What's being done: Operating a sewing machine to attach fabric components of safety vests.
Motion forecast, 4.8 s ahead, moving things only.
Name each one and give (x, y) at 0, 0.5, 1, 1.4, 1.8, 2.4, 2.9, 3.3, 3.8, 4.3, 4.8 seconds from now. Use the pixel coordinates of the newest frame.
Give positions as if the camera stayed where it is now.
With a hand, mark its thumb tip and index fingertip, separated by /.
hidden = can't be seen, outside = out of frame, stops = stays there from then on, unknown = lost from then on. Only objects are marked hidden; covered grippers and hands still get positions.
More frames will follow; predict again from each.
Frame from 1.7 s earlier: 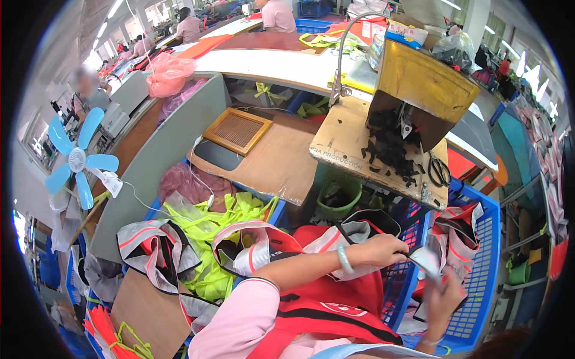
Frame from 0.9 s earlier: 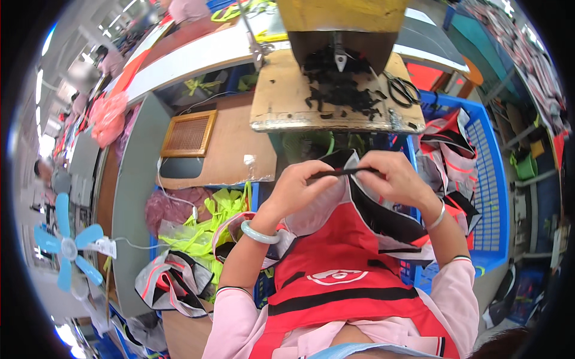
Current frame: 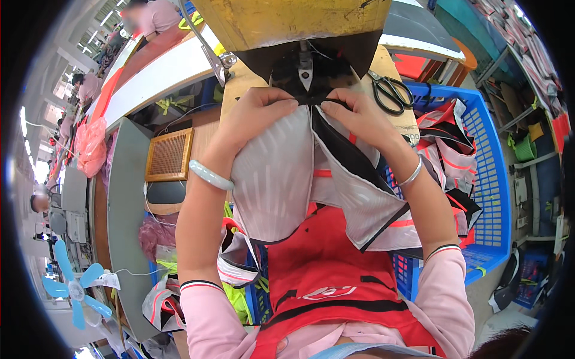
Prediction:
grey vest panel with orange stripe: (358, 184) (350, 175) (415, 209) (437, 214) (455, 217) stops
grey vest panel with orange stripe: (274, 178) (270, 172) (261, 185) (273, 207) (280, 193) (282, 179) (285, 177) (286, 173) (289, 171) (287, 169) (290, 206)
left hand: (291, 105)/(290, 107) (286, 96)/(288, 97) (273, 123)/(276, 122) (291, 160)/(296, 151) (300, 140)/(301, 132) (303, 118)/(299, 115) (299, 104)/(297, 102) (298, 99)/(298, 96) (295, 95)/(295, 94) (292, 93)/(294, 92) (306, 159)/(311, 151)
right hand: (325, 107)/(327, 112) (318, 95)/(319, 99) (432, 129)/(425, 125) unknown

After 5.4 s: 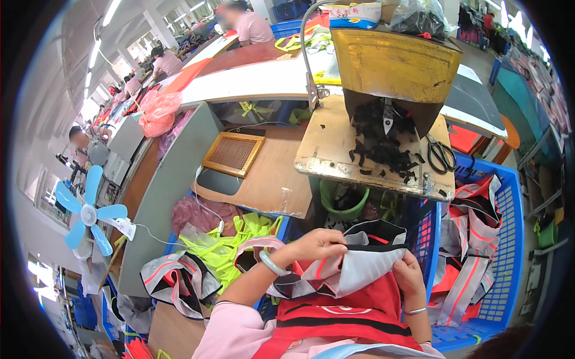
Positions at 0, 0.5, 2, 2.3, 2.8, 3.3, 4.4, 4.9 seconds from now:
grey vest panel with orange stripe: (367, 267) (366, 270) (382, 194) (382, 192) (385, 232) (386, 281) (383, 253) (389, 207)
grey and orange vest panel: (310, 274) (327, 278) (336, 190) (336, 187) (339, 208) (332, 269) (346, 238) (354, 187)
grey vest panel with orange stripe: (256, 256) (256, 256) hidden hidden hidden hidden (288, 257) (301, 212)
left hand: (344, 250)/(344, 249) (367, 257)/(363, 251) (374, 146)/(373, 141) (374, 143)/(371, 139) (363, 168)/(361, 164) (414, 245)/(409, 231) (347, 216)/(354, 209) (364, 163)/(359, 162)
right hand: (393, 260)/(390, 253) (369, 261)/(375, 253) (387, 147)/(390, 148) (387, 144)/(388, 144) (400, 205)/(402, 202) (366, 249)/(367, 237) (382, 225)/(389, 213) (390, 171)/(391, 168)

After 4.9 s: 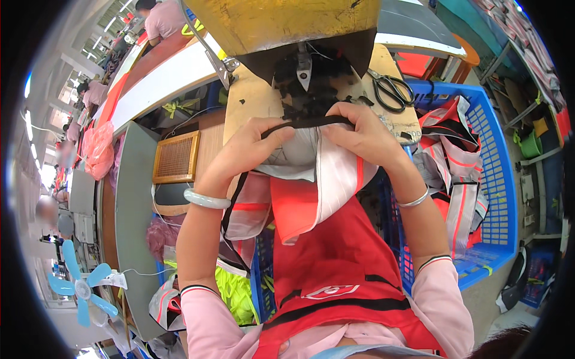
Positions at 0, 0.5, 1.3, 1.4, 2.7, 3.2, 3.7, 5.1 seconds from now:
grey vest panel with orange stripe: (340, 175) (334, 151) hidden hidden hidden hidden hidden hidden
grey and orange vest panel: (292, 162) (286, 134) (323, 204) (329, 211) (356, 205) (351, 173) (355, 167) (343, 241)
grey vest panel with orange stripe: (247, 206) (244, 186) (250, 222) (254, 222) (278, 169) (274, 136) (269, 124) (276, 259)
left hand: (291, 133)/(288, 132) (288, 109)/(285, 114) (309, 150)/(305, 150) (320, 158)/(317, 157) (276, 146)/(272, 150) (274, 105)/(274, 111) (262, 97)/(266, 100) (275, 245)/(284, 227)
right hand: (328, 132)/(328, 127) (321, 106)/(322, 104) (354, 210)/(348, 201) (355, 228)/(348, 219) (343, 132)/(349, 132) (331, 94)/(339, 95) (337, 80)/(347, 86) (326, 248)/(335, 237)

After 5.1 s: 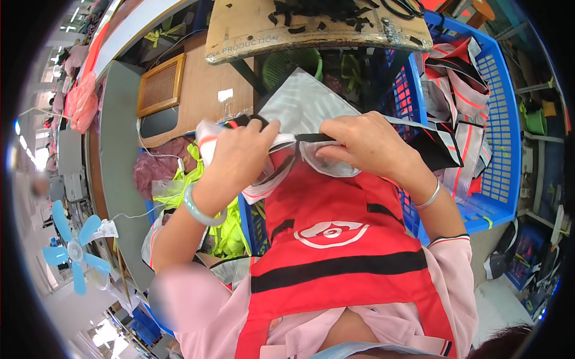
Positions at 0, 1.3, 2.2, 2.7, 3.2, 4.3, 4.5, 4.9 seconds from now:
grey vest panel with orange stripe: hidden hidden hidden (497, 155) (452, 130) (452, 130) (452, 130) hidden
grey and orange vest panel: (346, 148) (367, 34) (361, 12) (527, 146) (489, 168) stops
grey vest panel with orange stripe: (265, 166) (277, 70) (276, 55) (264, 120) (340, 138) (380, 148) (381, 142) (358, 90)
grey vest panel with orange stripe: hidden hidden hidden hidden hidden (315, 137) (311, 127) (278, 71)
left hand: (264, 151)/(275, 129) (294, 12)/(289, 12) outside (212, 80)/(221, 79) (328, 101)/(337, 98) (323, 104)/(326, 96) (315, 94)/(318, 88) (297, 32)/(296, 29)
right hand: (326, 153)/(337, 140) (345, 12)/(351, 9) outside unknown

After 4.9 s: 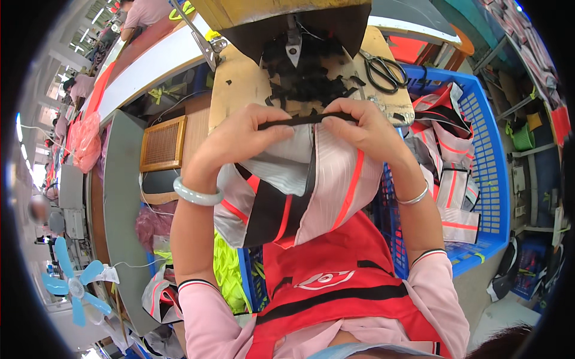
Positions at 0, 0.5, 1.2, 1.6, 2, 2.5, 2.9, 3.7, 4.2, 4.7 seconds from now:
grey vest panel with orange stripe: (341, 184) (330, 149) (331, 185) (365, 186) (359, 208) (346, 171) (341, 148) (326, 231) hidden hidden
grey vest panel with orange stripe: (274, 171) (264, 124) (262, 158) (290, 212) (289, 220) (261, 170) (259, 149) (262, 187) (342, 227) (332, 176)
grey vest panel with box stitching: hidden hidden hidden hidden hidden hidden hidden hidden (278, 222) (270, 174)
left hand: (288, 134)/(287, 127) (277, 88)/(278, 88) (275, 115)/(265, 122) (334, 167)/(332, 171) (296, 175)/(298, 162) (274, 112)/(276, 108) (272, 86)/(274, 82) (281, 154)/(275, 147) (314, 188)/(322, 162) (282, 148)/(287, 140)
right hand: (327, 125)/(327, 120) (310, 79)/(311, 81) (319, 163)/(319, 161) (313, 190)/(312, 182) (344, 159)/(349, 150) (321, 102)/(330, 101) (314, 78)/(324, 82) (310, 218)/(301, 201) (317, 187)/(320, 172) (327, 136)/(334, 124)

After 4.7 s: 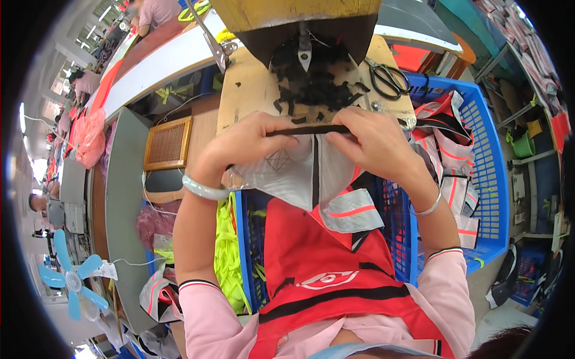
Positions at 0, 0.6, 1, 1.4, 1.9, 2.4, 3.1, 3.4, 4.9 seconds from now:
grey vest panel with orange stripe: (340, 175) (339, 130) (337, 122) (340, 107) hidden hidden hidden hidden (333, 203)
grey vest panel with box stitching: (280, 171) (277, 121) (272, 111) (265, 106) (331, 207) (342, 183) (346, 147) (345, 140) (332, 226)
left hand: (293, 146)/(297, 139) (289, 93)/(288, 97) (287, 84)/(286, 87) (270, 76)/(269, 81) (306, 145)/(307, 136) (294, 114)/(296, 115) (295, 76)/(294, 81) (295, 66)/(296, 71) (286, 247)/(290, 233)
right hand: (336, 136)/(343, 125) (326, 87)/(332, 84) (323, 77)/(330, 77) (341, 77)/(347, 79) (331, 170)/(326, 162) (359, 138)/(351, 128) (362, 96)/(356, 93) (361, 90)/(357, 87) (345, 229)/(340, 216)

